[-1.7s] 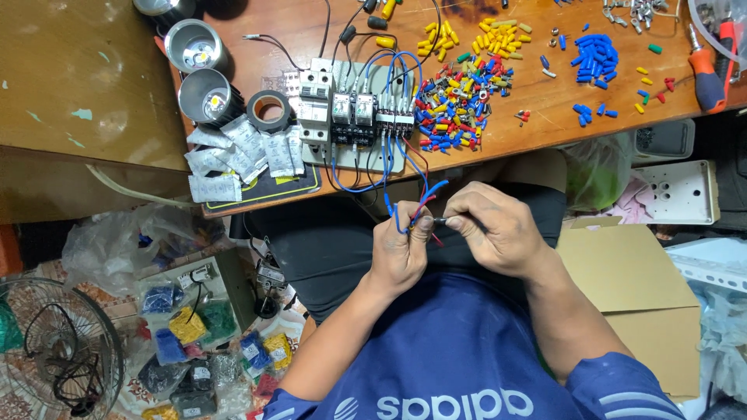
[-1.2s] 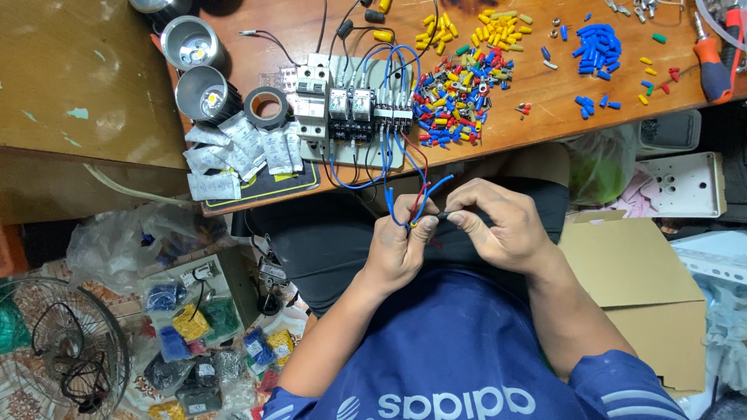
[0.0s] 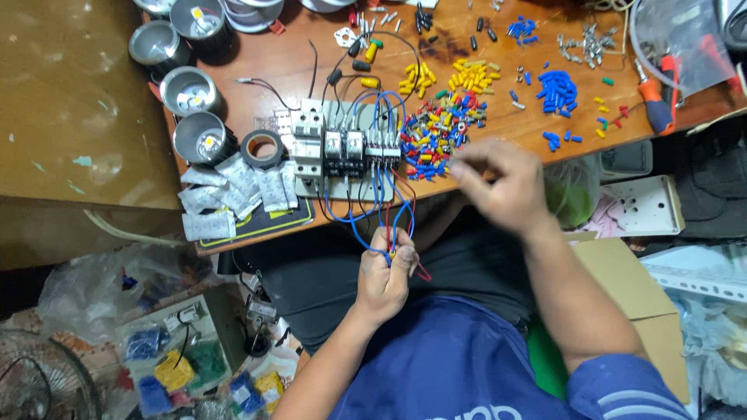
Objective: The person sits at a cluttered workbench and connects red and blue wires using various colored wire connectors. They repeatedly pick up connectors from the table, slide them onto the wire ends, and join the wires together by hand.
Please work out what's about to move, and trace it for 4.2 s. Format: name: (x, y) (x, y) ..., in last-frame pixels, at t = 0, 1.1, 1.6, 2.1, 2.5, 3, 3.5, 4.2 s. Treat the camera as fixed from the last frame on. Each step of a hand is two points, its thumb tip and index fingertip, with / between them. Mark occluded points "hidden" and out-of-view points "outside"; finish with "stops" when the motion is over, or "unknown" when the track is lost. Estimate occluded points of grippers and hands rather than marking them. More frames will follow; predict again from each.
bundle of red and blue wires: (391, 240) (385, 242) (384, 241) (390, 241) (392, 242) (392, 243) (401, 249) (415, 255)
small blue wire connector: hidden hidden hidden (558, 77) hidden hidden hidden (491, 161)
left hand: (409, 242)/(414, 244) (399, 243)/(401, 255) (400, 244)/(402, 254) (409, 242)/(409, 254) (405, 248)/(410, 249) (397, 249)/(415, 249) (370, 246)/(423, 237) (371, 257)/(441, 242)
right hand: (453, 166)/(453, 160) outside (490, 44)/(487, 26) (558, 79)/(560, 70) (486, 177)/(490, 169) (474, 161)/(471, 154) (470, 159)/(469, 151) (496, 161)/(498, 155)

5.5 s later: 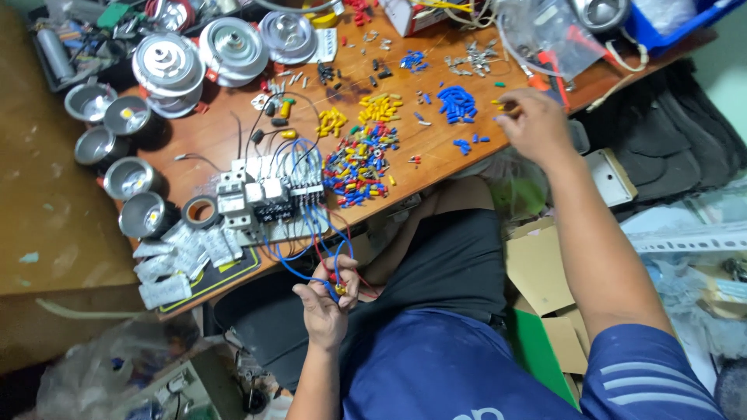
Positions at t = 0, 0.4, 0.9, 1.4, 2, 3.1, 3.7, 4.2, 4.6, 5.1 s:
bundle of red and blue wires: (334, 275) (333, 276) (337, 272) (345, 259) (344, 260) (339, 270) (319, 275) (302, 272) (314, 265) (324, 270)
yellow connector sleeve: hidden hidden hidden hidden (367, 254) (385, 214) (342, 103) (331, 100) (336, 216) (361, 240)
left hand: (295, 289)/(354, 264) (294, 287)/(355, 262) (343, 269)/(356, 261) (369, 251)/(364, 243) (366, 252)/(371, 248) (358, 264)/(360, 262) (338, 270)/(341, 268) (294, 269)/(325, 256) (314, 264)/(341, 255) (331, 269)/(354, 261)
right hand: (497, 119)/(500, 103) (405, 180)/(404, 169) (397, 186)/(395, 176) (371, 244)/(366, 241) (371, 254)/(363, 252) (386, 214)/(386, 206) (345, 100)/(348, 98) (336, 98)/(336, 97) (341, 213)/(333, 206) (365, 237)/(362, 231)

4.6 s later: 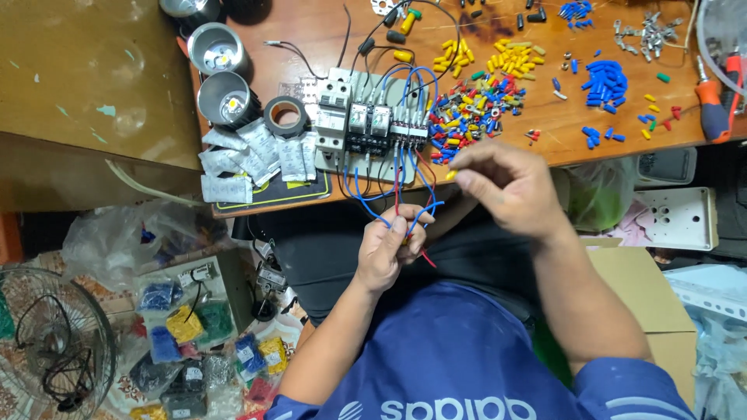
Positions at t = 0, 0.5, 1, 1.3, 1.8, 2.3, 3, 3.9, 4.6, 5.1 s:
bundle of red and blue wires: (399, 217) (417, 229) (434, 243) (440, 243) (413, 235) (414, 237) (418, 248) (406, 236) (395, 223) (408, 233)
yellow connector sleeve: (452, 175) (476, 213) (495, 253) (468, 268) hidden hidden hidden hidden hidden hidden
left hand: (402, 217)/(429, 216) (422, 230)/(444, 227) (455, 254)/(459, 243) (461, 263)/(462, 245) (434, 241)/(437, 244) (436, 244)/(438, 247) (439, 253)/(439, 259) (428, 243)/(424, 252) (414, 228)/(412, 239) (430, 238)/(428, 245)
right hand: (459, 174)/(453, 163) (483, 211)/(480, 203) (502, 252)/(496, 246) (475, 271)/(471, 262) (484, 163)/(491, 154) (525, 166)/(520, 158) (617, 137)/(619, 136) outside outside (502, 151)/(503, 144)

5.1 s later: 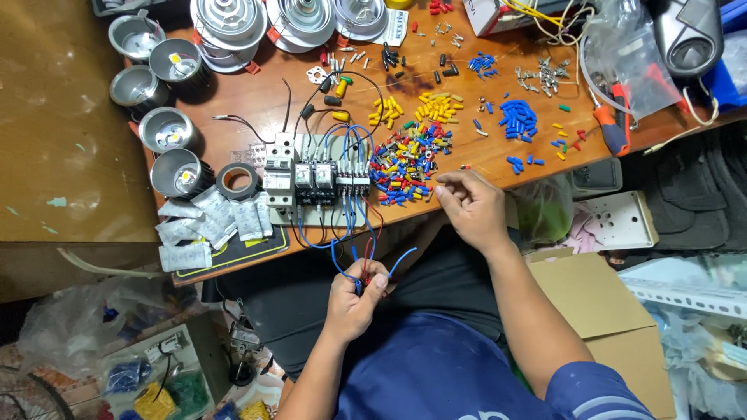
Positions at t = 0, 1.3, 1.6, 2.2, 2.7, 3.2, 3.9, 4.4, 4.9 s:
bundle of red and blue wires: (364, 273) (371, 276) (371, 275) (362, 275) (379, 271) (375, 273) (375, 275) (374, 282) (380, 288)
yellow connector sleeve: hidden hidden hidden hidden (388, 280) (387, 282) (381, 284) (381, 290) (387, 296)
small red wire connector: hidden hidden hidden (431, 186) (420, 222) (408, 265) (406, 268) (405, 276) (414, 281)
left hand: (384, 275)/(385, 282) (396, 274)/(398, 279) (397, 275)/(400, 280) (382, 271)/(389, 274) (414, 273)/(404, 253) (412, 269)/(403, 261) (401, 265)/(400, 259) (404, 273)/(400, 267) (412, 282)/(410, 277)
right hand: (438, 188)/(438, 181) (420, 187)/(419, 180) (419, 193)/(416, 183) (434, 181)/(429, 178) (415, 252)/(413, 248) (411, 261)/(411, 265) (411, 271)/(412, 269) (410, 276)/(409, 277) (419, 282)/(423, 283)

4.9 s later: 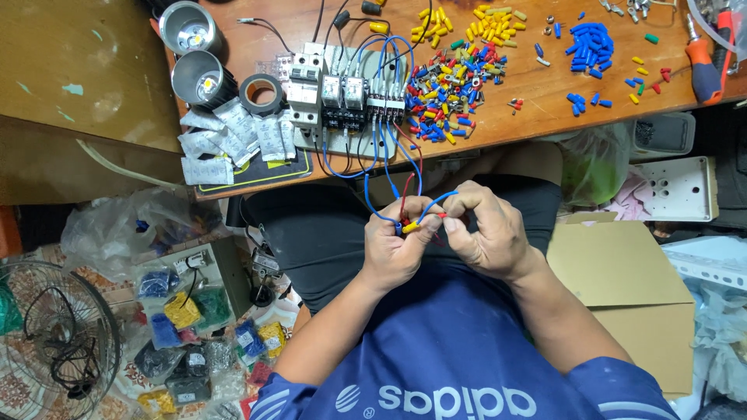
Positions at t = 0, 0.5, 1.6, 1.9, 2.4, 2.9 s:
bundle of red and blue wires: (404, 218) (406, 223) (399, 217) (405, 219) (390, 209) (361, 206)
yellow connector sleeve: (411, 228) (415, 233) (401, 225) (406, 229) (393, 220) (363, 216)
small red wire connector: (442, 215) (449, 220) (464, 210) (436, 222) hidden hidden
left hand: (439, 215)/(438, 210) (446, 219)/(444, 218) (417, 208)/(426, 221) (430, 215)/(434, 223) (412, 212)/(418, 205) (379, 207)/(391, 203)
right hand: (447, 215)/(452, 218) (461, 218)/(462, 222) (471, 208)/(470, 210) (445, 226)/(451, 219) (527, 91)/(527, 97) outside

